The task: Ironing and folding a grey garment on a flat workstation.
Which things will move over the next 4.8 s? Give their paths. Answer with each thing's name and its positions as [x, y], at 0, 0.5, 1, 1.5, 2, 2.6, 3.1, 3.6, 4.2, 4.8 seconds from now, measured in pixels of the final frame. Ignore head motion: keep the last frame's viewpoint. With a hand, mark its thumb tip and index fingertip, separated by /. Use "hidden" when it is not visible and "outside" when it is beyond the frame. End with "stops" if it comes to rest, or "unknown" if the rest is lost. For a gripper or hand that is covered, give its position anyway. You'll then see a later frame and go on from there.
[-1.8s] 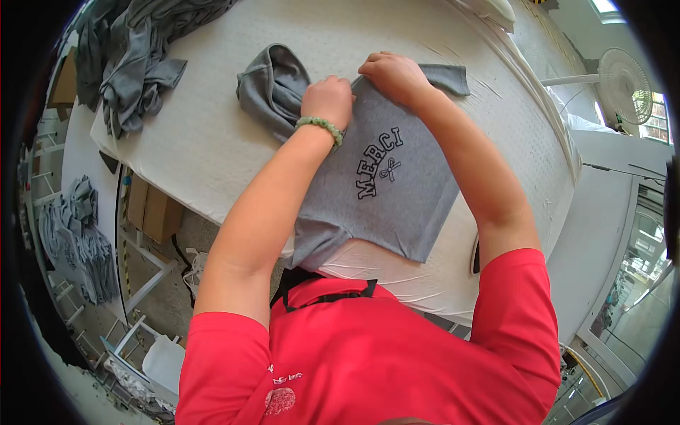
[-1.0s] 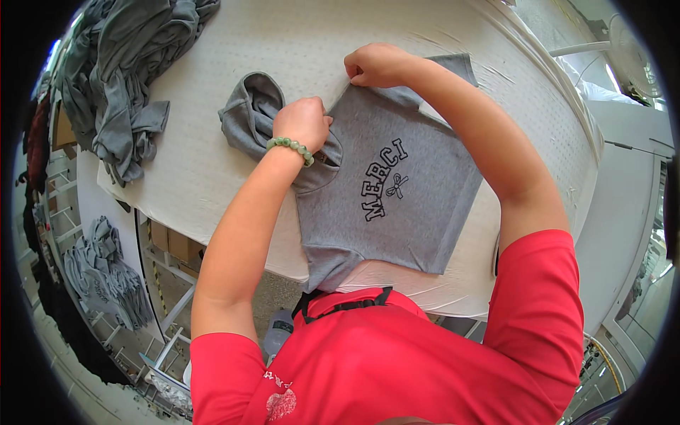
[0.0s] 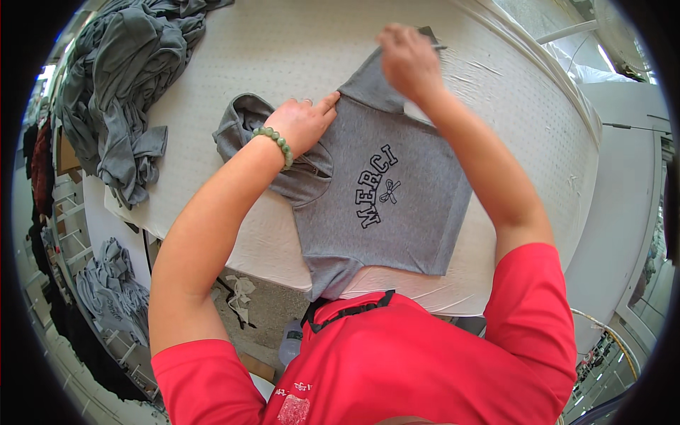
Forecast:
grey MERCI hoodie: [376, 186] [376, 185] [377, 185] [361, 199] [376, 196] [378, 171] [390, 177] [377, 193] stops
black iron with wooden handle: [513, 241] [520, 235] [441, 190] [336, 124] [330, 136] [313, 262] [302, 273] [385, 280] [465, 265] [445, 243]
left hand: [315, 123]/[326, 111] [312, 117]/[318, 113] [315, 119]/[325, 116] [309, 142]/[309, 137] [325, 271]/[316, 268] [327, 282]/[326, 283] [341, 294]/[338, 291] [309, 289]/[307, 290] [313, 248]/[306, 231] [449, 176]/[472, 155]
right hand: [390, 50]/[382, 39] [525, 240]/[548, 229] [452, 175]/[468, 172] [347, 108]/[372, 105] [343, 113]/[365, 101] [330, 246]/[341, 224] [313, 238]/[320, 220] [402, 258]/[409, 237] [461, 270]/[482, 244] [446, 269]/[458, 240]

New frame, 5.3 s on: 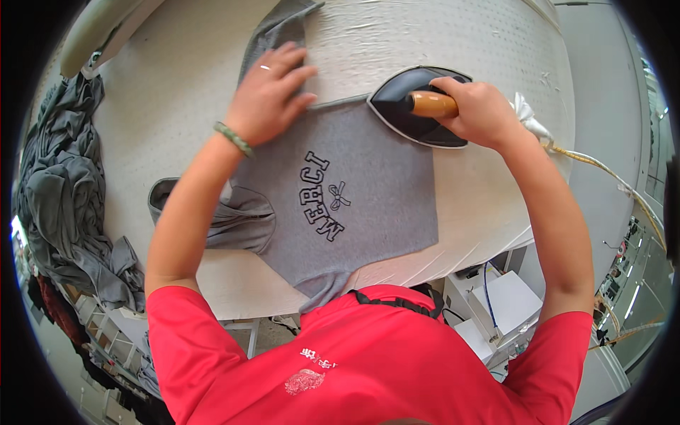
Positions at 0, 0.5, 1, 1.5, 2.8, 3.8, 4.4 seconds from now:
grey MERCI hoodie: [321, 195] [321, 195] [321, 195] [321, 195] [320, 231] [202, 348] [187, 355]
black iron with wooden handle: [423, 106] [354, 103] [433, 178] [498, 179] [511, 212] stops
left hand: [305, 88]/[314, 65] [277, 79]/[286, 61] [269, 83]/[283, 62] [268, 267]/[256, 262] [299, 342]/[302, 338] outside [191, 416]/[188, 418]
right hand: [436, 107]/[434, 82] [366, 104]/[374, 84] [449, 178]/[459, 165] [510, 175]/[513, 169] [261, 189]/[264, 169] [168, 407]/[157, 408] [151, 395]/[138, 387]

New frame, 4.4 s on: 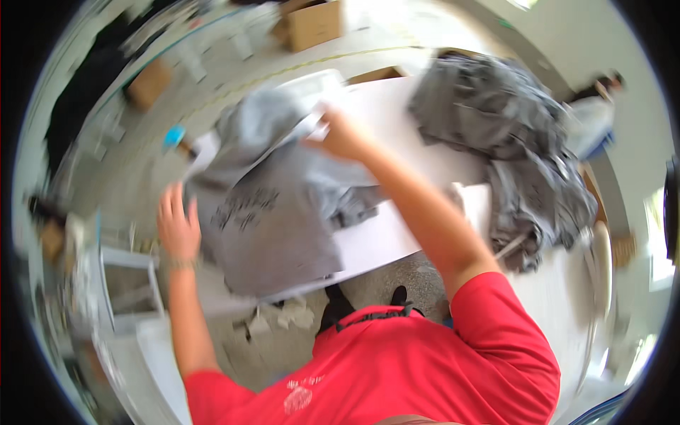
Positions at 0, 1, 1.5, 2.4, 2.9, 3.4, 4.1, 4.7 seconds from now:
grey MERCI hoodie: [260, 207] [241, 161] stops
grey MERCI hoodie: hidden hidden hidden hidden hidden [542, 182] [577, 334] [540, 346]
left hand: [191, 202]/[179, 185] [449, 326]/[452, 317] [498, 300]/[501, 292] [532, 235]/[536, 228] [549, 197]/[553, 188] [537, 187]/[537, 180] [589, 316]/[592, 313] [539, 362]/[543, 356]

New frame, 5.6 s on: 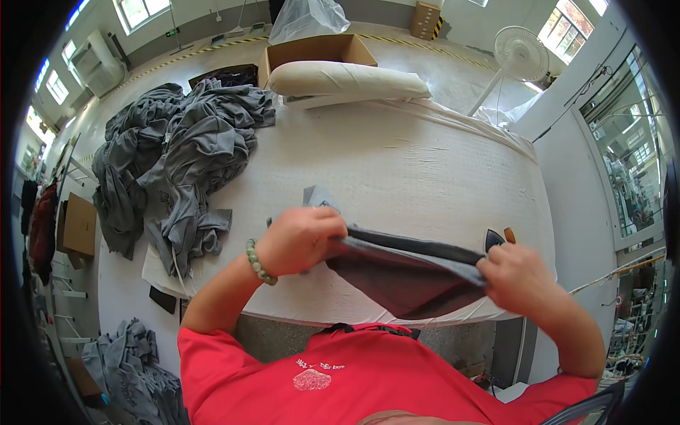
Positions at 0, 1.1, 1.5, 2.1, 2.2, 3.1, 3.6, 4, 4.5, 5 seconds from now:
grey MERCI hoodie: [388, 266] [386, 251] [383, 244] [389, 255] [389, 265] [350, 261] [349, 265] [353, 260] [355, 264] [349, 269]
left hand: [339, 246]/[338, 238] [338, 249]/[339, 244] [331, 248]/[332, 240] [347, 265]/[341, 254] [345, 262]/[338, 252] [376, 295]/[374, 291] [420, 264]/[423, 254] [424, 267]/[432, 251] [430, 281]/[436, 258] [438, 282]/[438, 258]
right hand: [490, 282]/[487, 271] [521, 226]/[521, 217] [518, 233]/[520, 221] [519, 209]/[517, 202] [499, 213]/[497, 209] [453, 242]/[448, 237] [430, 239]/[433, 229] [441, 250]/[447, 250] [438, 268]/[442, 254] [448, 276]/[448, 259]

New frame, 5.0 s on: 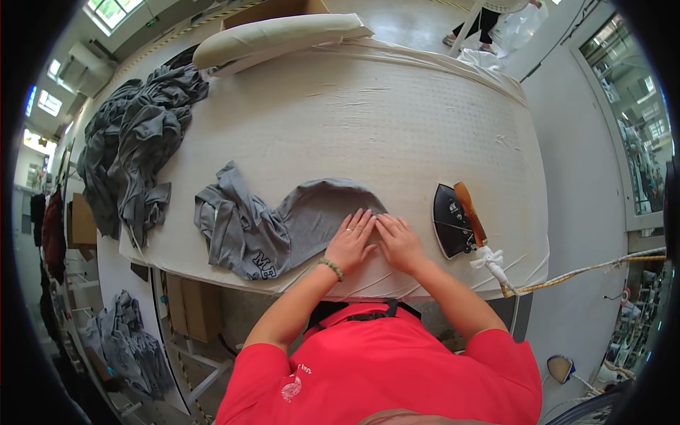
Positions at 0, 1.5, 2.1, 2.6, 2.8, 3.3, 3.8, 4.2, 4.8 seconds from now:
black iron with wooden handle: [457, 219] [332, 249] [376, 226] [314, 224] [338, 207] [437, 241] [435, 234] [295, 248] [423, 207]
grey MERCI hoodie: [271, 228] [271, 228] [263, 226] [246, 224] [247, 222] [258, 220] [251, 222] [238, 230] [237, 222]
left hand: [371, 247]/[370, 218] [301, 278]/[296, 258] [290, 203]/[282, 204] [285, 200]/[280, 204] [285, 199]/[281, 204] [318, 226]/[319, 211] [272, 235]/[270, 228] [241, 281]/[241, 275] [247, 250]/[257, 248]
right hand: [382, 241]/[380, 220] [342, 251]/[345, 238] [378, 218]/[394, 215] [320, 225]/[331, 216] [345, 198]/[360, 195] [441, 231]/[452, 232] [437, 225]/[445, 230] [298, 251]/[301, 231] [428, 201]/[433, 193]

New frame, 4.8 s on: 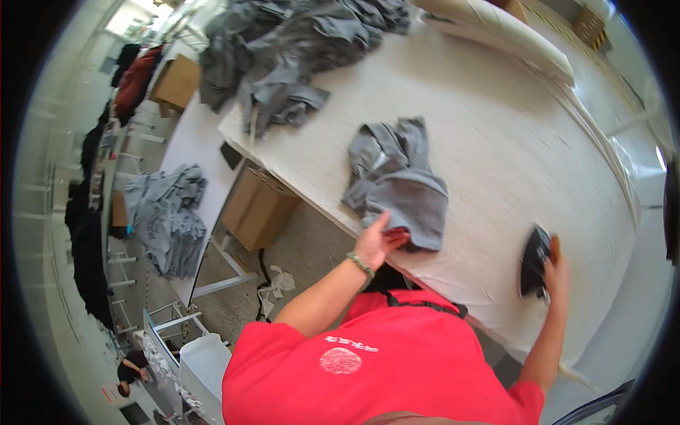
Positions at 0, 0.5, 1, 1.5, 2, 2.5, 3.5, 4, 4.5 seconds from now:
black iron with wooden handle: [538, 261] [556, 287] stops
grey MERCI hoodie: [398, 183] [560, 158] [481, 233] [532, 142] [484, 204] [486, 218] [520, 227] [484, 197] [489, 190]
right hand: [546, 260]/[551, 255] [570, 268]/[584, 259] [531, 228]/[537, 225] [634, 240]/[630, 240] [458, 354]/[455, 345] [439, 381]/[443, 370] [519, 282]/[523, 272] [501, 290]/[501, 283] [504, 291]/[503, 282]

